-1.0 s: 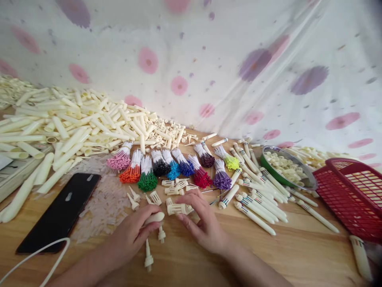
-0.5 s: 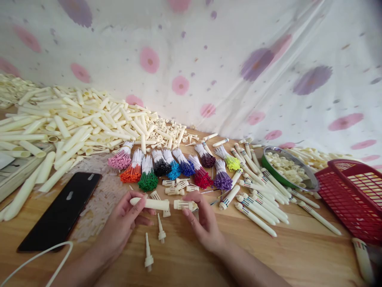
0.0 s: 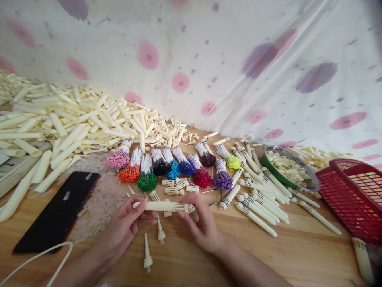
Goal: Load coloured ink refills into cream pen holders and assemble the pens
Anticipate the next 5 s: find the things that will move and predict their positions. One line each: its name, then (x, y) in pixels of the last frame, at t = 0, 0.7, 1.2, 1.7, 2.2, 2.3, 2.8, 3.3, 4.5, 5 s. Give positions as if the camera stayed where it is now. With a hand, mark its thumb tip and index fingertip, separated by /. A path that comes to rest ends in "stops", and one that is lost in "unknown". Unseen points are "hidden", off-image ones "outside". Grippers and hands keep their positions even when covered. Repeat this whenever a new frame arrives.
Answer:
cream pen barrel: (152, 206) (154, 208) (161, 224) (158, 222) (161, 225) (160, 221) (160, 222) (160, 223) (158, 221) (157, 219)
left hand: (154, 206)/(147, 205) (156, 207)/(150, 210) (162, 225)/(158, 243) (165, 225)/(162, 236) (167, 228)/(161, 240) (168, 227)/(162, 239) (166, 224)/(159, 239) (165, 222)/(157, 238) (166, 224)/(159, 237) (167, 222)/(159, 234)
right hand: (182, 213)/(179, 206) (182, 202)/(189, 215) (179, 211)/(179, 213) (178, 200)/(190, 216) (179, 199)/(187, 215) (179, 199)/(187, 214) (177, 204)/(180, 211) (177, 205)/(179, 211) (178, 203)/(183, 212) (179, 204)/(178, 207)

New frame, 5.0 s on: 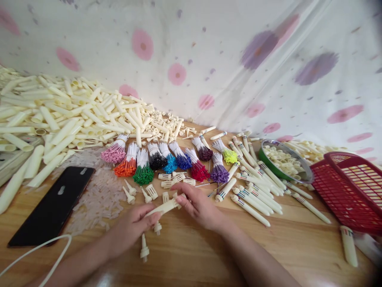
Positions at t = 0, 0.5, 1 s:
cream pen barrel: (153, 212) (159, 218) (158, 212)
right hand: (175, 197)/(174, 200) (177, 192)/(186, 207) (172, 186)/(179, 201)

